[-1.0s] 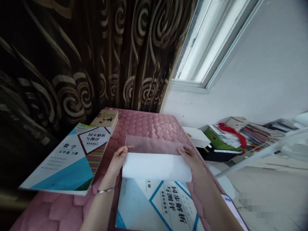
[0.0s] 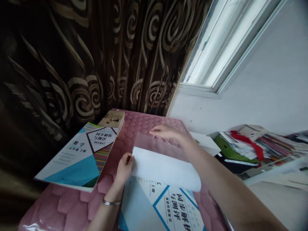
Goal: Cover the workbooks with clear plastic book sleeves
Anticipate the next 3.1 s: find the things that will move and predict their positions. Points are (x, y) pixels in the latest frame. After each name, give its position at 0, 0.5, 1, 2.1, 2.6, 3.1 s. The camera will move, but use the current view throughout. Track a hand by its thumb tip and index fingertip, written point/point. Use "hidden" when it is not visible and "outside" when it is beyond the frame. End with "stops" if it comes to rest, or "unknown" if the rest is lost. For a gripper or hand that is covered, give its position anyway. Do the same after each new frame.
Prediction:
clear plastic book sleeve with white backing: (163, 160) (161, 160) (162, 161) (165, 162) (163, 159) (162, 167)
left hand: (134, 156)/(133, 160) (134, 155)/(133, 163) (135, 155)/(134, 162) (134, 155)/(130, 154) (134, 154)/(130, 159) (133, 156)/(134, 157)
right hand: (150, 134)/(152, 136) (136, 135)/(138, 136) (137, 137)/(139, 137) (147, 140)/(143, 141) unknown

